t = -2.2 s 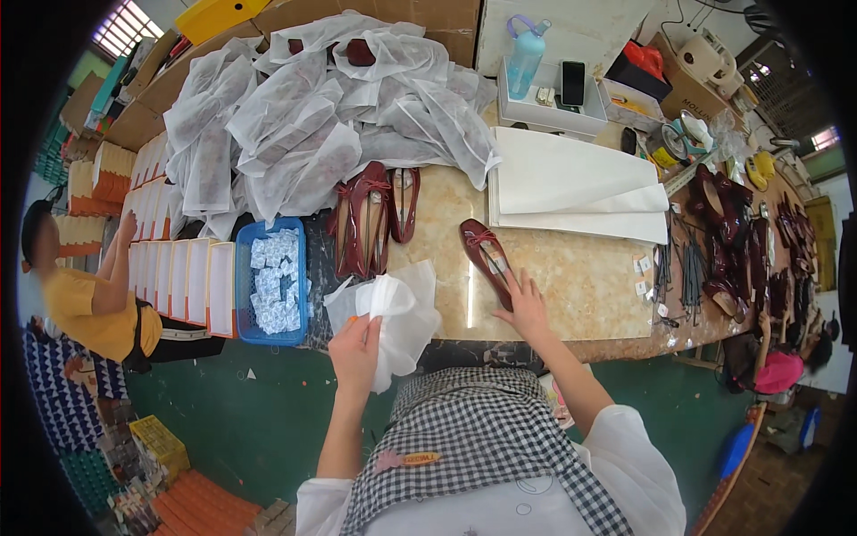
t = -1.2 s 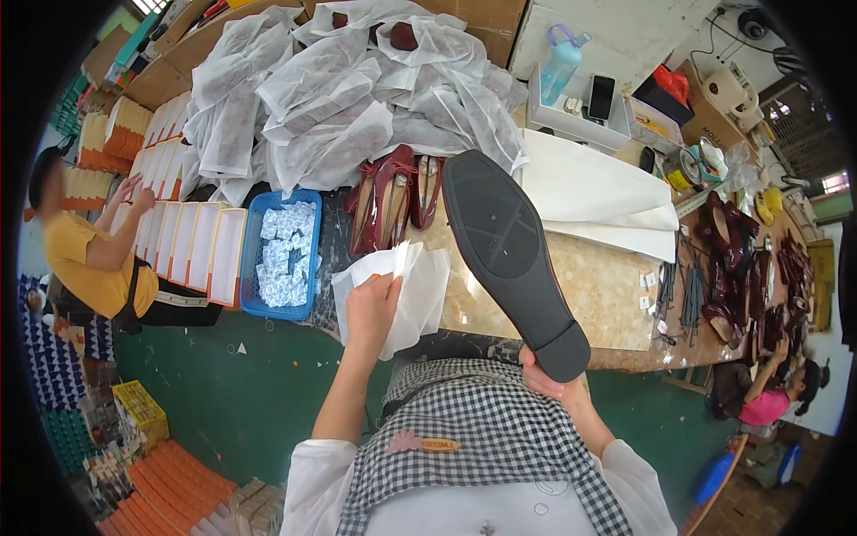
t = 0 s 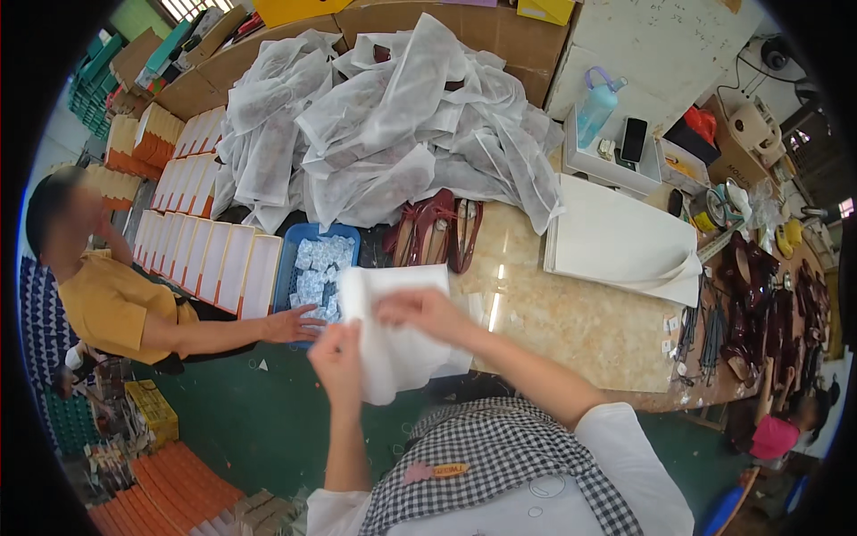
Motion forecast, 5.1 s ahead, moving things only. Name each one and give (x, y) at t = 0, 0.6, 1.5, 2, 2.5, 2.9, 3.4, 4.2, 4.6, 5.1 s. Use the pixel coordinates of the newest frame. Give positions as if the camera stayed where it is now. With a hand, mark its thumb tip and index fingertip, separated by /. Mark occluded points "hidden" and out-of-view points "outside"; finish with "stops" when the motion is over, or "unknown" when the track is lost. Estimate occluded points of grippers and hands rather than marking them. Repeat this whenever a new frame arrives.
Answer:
burgundy patent flat shoe: (465, 234) (469, 234) (542, 334) (542, 334) (542, 334) (542, 334) (535, 322) (556, 324) (521, 350) (497, 358)
stack of white fabric shoe bags: (395, 328) (422, 319) (443, 349) (455, 362) (445, 354) (457, 354) (446, 350) (449, 340) (439, 335) (435, 332)
left hand: (365, 325)/(367, 334) (397, 344)/(396, 346) (431, 349)/(436, 350) (452, 358)/(455, 354) (436, 351)/(433, 347) (453, 351)/(454, 346) (435, 346)/(433, 335) (441, 335)/(433, 321) (430, 327)/(420, 313) (456, 342)/(449, 332)
right hand: (394, 313)/(388, 306) (460, 265)/(478, 236) (456, 361)/(466, 362) (457, 369)/(456, 369) (508, 359)/(503, 358) (468, 357)/(468, 358) (547, 356)/(554, 333) (588, 371)/(559, 365) (552, 398)/(540, 366) (538, 391)/(523, 371)

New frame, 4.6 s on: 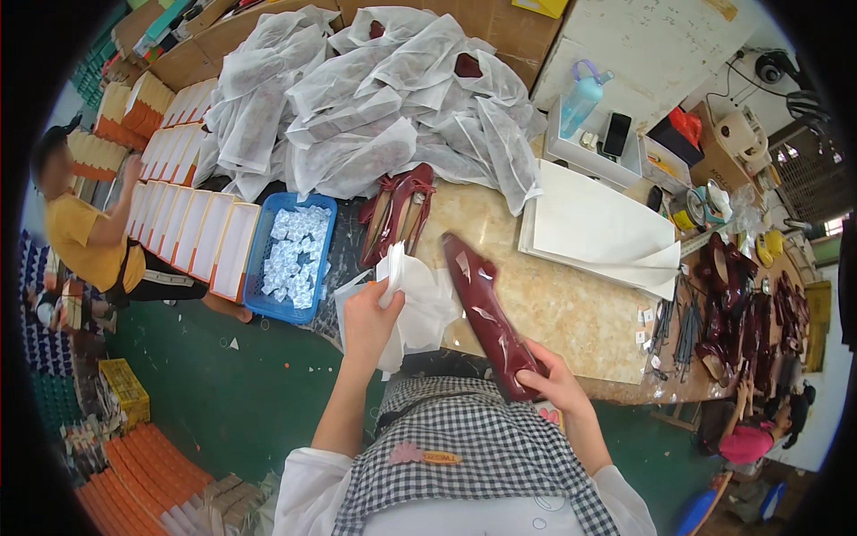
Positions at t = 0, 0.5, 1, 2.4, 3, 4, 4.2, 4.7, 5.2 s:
burgundy patent flat shoe: (491, 316) (467, 325) (438, 318) (361, 52) stops
burgundy patent flat shoe: (408, 212) (408, 212) (408, 212) (480, 225) (530, 254) (310, 176) (248, 46) stops
burgundy patent flat shoe: hidden hidden hidden (408, 206) (408, 206) (408, 206) (408, 206) (412, 208) (473, 267)
stack of white fabric shoe bags: (408, 303) (405, 297) (431, 309) (369, 312) (397, 311) (331, 325) (332, 304) (350, 314) (365, 316)
white fabric shoe bag: hidden (409, 294) (435, 312) (353, 58) stops
white fabric shoe bag: hidden hidden hidden hidden hidden (317, 171) (253, 54) stops
left hand: (399, 294)/(391, 279) (425, 309)/(419, 299) (455, 376)/(452, 365) (350, 317)/(350, 320) (388, 305)/(385, 299) (301, 322)/(308, 340) (288, 316)/(300, 334) (333, 317)/(333, 332) (349, 316)/(350, 320)
right hand: (523, 370)/(511, 338) (508, 365)/(493, 342) (462, 322)/(449, 314) (509, 258)/(486, 239) (554, 322)/(522, 292) (330, 253)/(331, 231) (316, 309)/(319, 310) (392, 255)/(410, 234) (485, 292)/(485, 276)

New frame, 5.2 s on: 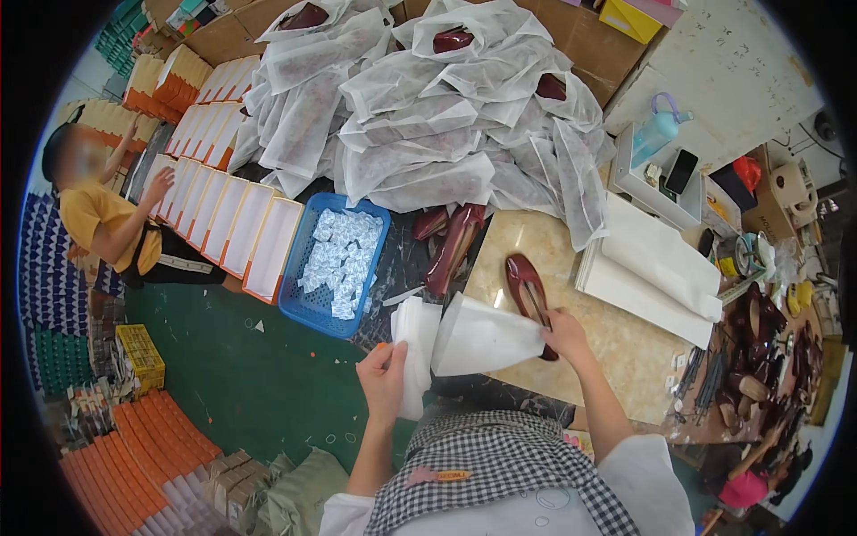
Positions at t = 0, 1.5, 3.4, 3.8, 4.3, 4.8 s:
burgundy patent flat shoe: (530, 301) (552, 323) (552, 323) (552, 323) (552, 321) (542, 358)
burgundy patent flat shoe: (455, 248) (508, 325) (488, 274) (449, 175) stops
stack of white fabric shoe bags: (418, 348) (437, 356) (465, 342) (444, 351) (469, 345) (454, 338)
white fabric shoe bag: hidden hidden (486, 258) (443, 181) stops
white fabric shoe bag: hidden hidden hidden hidden (489, 349) (466, 351)
left hand: (402, 346)/(401, 350) (428, 354)/(425, 350) (463, 371)/(457, 373) (435, 349)/(435, 348) (464, 333)/(457, 330) (457, 312)/(449, 311)
right hand: (535, 325)/(537, 307) (527, 356)/(532, 336) (498, 321)/(490, 296) (471, 349)/(472, 339) (568, 356)/(561, 338) (585, 409)/(550, 412)

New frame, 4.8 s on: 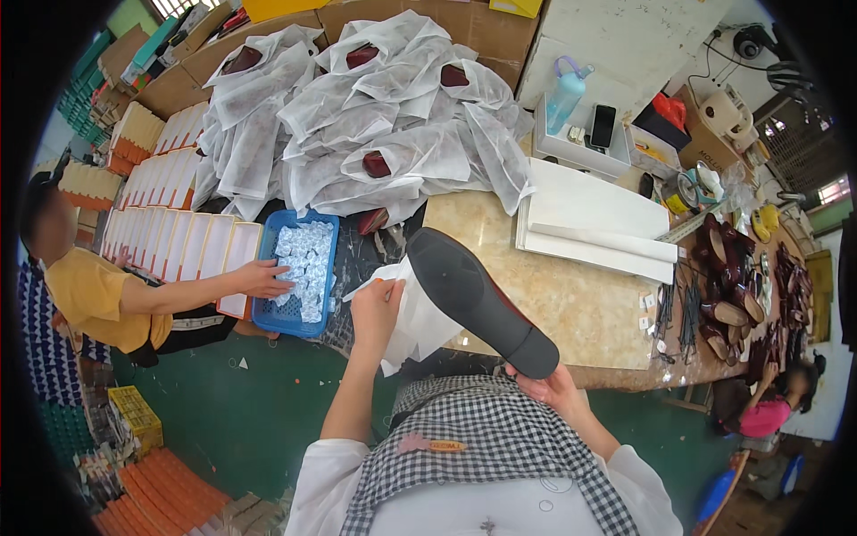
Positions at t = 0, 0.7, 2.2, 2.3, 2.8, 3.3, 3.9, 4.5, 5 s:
burgundy patent flat shoe: (482, 301) (433, 299) hidden hidden hidden hidden hidden hidden hidden
stack of white fabric shoe bags: (408, 315) (426, 300) (393, 305) (397, 299) stops
white fabric shoe bag: (418, 319) (430, 289) hidden hidden hidden hidden hidden hidden hidden
burgundy patent flat shoe: hidden hidden (714, 244) (714, 244) (714, 244) (714, 244) (714, 244) (714, 244) (694, 253)
bunch of black plastic shoe sticks: hidden hidden (689, 316) (689, 316) (689, 316) (689, 316) (687, 313) (671, 306) (671, 306)
left hand: (401, 283)/(395, 285) (456, 338)/(455, 334) (427, 329)/(421, 326) (438, 358)/(432, 362) (485, 373)/(479, 376) (488, 377)/(480, 379) (550, 388)/(544, 393) (585, 319)/(582, 323) (587, 318)/(583, 318)
right hand: (544, 348)/(510, 358) (472, 322)/(459, 314) (699, 449)/(685, 454) (618, 409)/(612, 408) (564, 411)/(564, 413) (585, 416)/(584, 416) (692, 321)/(696, 315) (722, 263)/(730, 257) (706, 276)/(719, 269)

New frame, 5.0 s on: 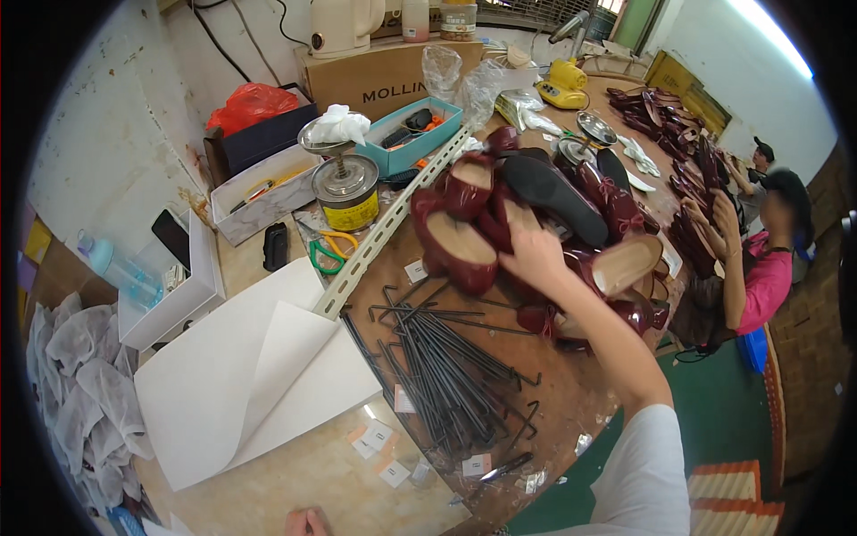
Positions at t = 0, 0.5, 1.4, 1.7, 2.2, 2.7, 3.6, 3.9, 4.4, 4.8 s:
burgundy patent flat shoe: hidden hidden (307, 525) outside outside outside outside outside outside outside
burgundy patent flat shoe: hidden hidden (301, 510) (293, 529) outside stops
burgundy patent flat shoe: (517, 225) (511, 296) (328, 472) (311, 516) (351, 501) (381, 481) (359, 492) (337, 511) (329, 522) outside
burgundy patent flat shoe: (454, 241) (456, 292) (434, 311) stops
left hand: (312, 510)/(314, 508) (310, 505)/(316, 507) outside/(309, 498) outside outside outside outside outside outside/(258, 535) (204, 405)/(168, 375)
right hand: (502, 258)/(517, 222) (501, 346)/(506, 313) outside outside outside/(375, 534) (406, 486)/(400, 473) (386, 496)/(379, 474) (349, 527)/(326, 495) (359, 510)/(334, 480) (363, 515)/(340, 485)

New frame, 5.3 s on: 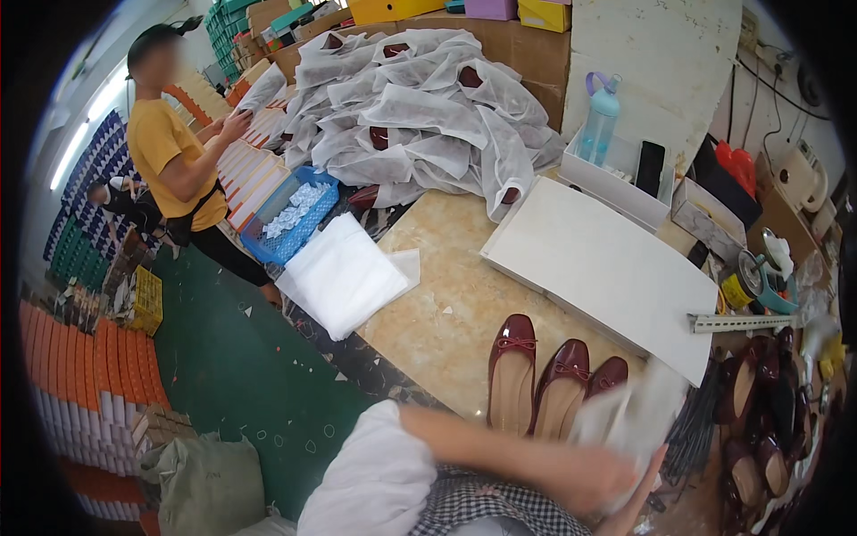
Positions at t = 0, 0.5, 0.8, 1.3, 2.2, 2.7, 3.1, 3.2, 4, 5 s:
burgundy patent flat shoe: (560, 391) (560, 391) (560, 391) (560, 391) (560, 391) (556, 389) (560, 391) (562, 391) (554, 375) (554, 375)
burgundy patent flat shoe: (604, 391) (604, 391) (608, 408) (603, 407) (604, 395) stops
white tissue paper sheet: (627, 429) (566, 448) (584, 427) (595, 390) (609, 388) stops
white tissue paper sheet: (603, 268) (603, 268) (603, 268) (603, 268) (566, 433) (548, 392) (570, 379) (573, 378) (559, 371) (559, 371)
white tissue paper sheet: hidden hidden hidden hidden (606, 270) (606, 270) (606, 270) (606, 270) (589, 433) (486, 334)
left hand: (624, 462)/(630, 453) (586, 419)/(596, 397) (571, 490)/(561, 478) (591, 468)/(581, 455) (573, 430)/(586, 403) (555, 477)/(546, 466) (555, 477)/(544, 468) (567, 459)/(554, 450) (569, 460)/(577, 445) (522, 437)/(511, 434)
right hand: (628, 457)/(643, 435) (570, 470)/(610, 424) (602, 429)/(608, 414) (604, 396)/(627, 373) (582, 451)/(601, 409) (561, 397)/(563, 386) (574, 377)/(593, 345) (580, 382)/(596, 352) (575, 437)/(573, 413) (511, 340)/(527, 317)

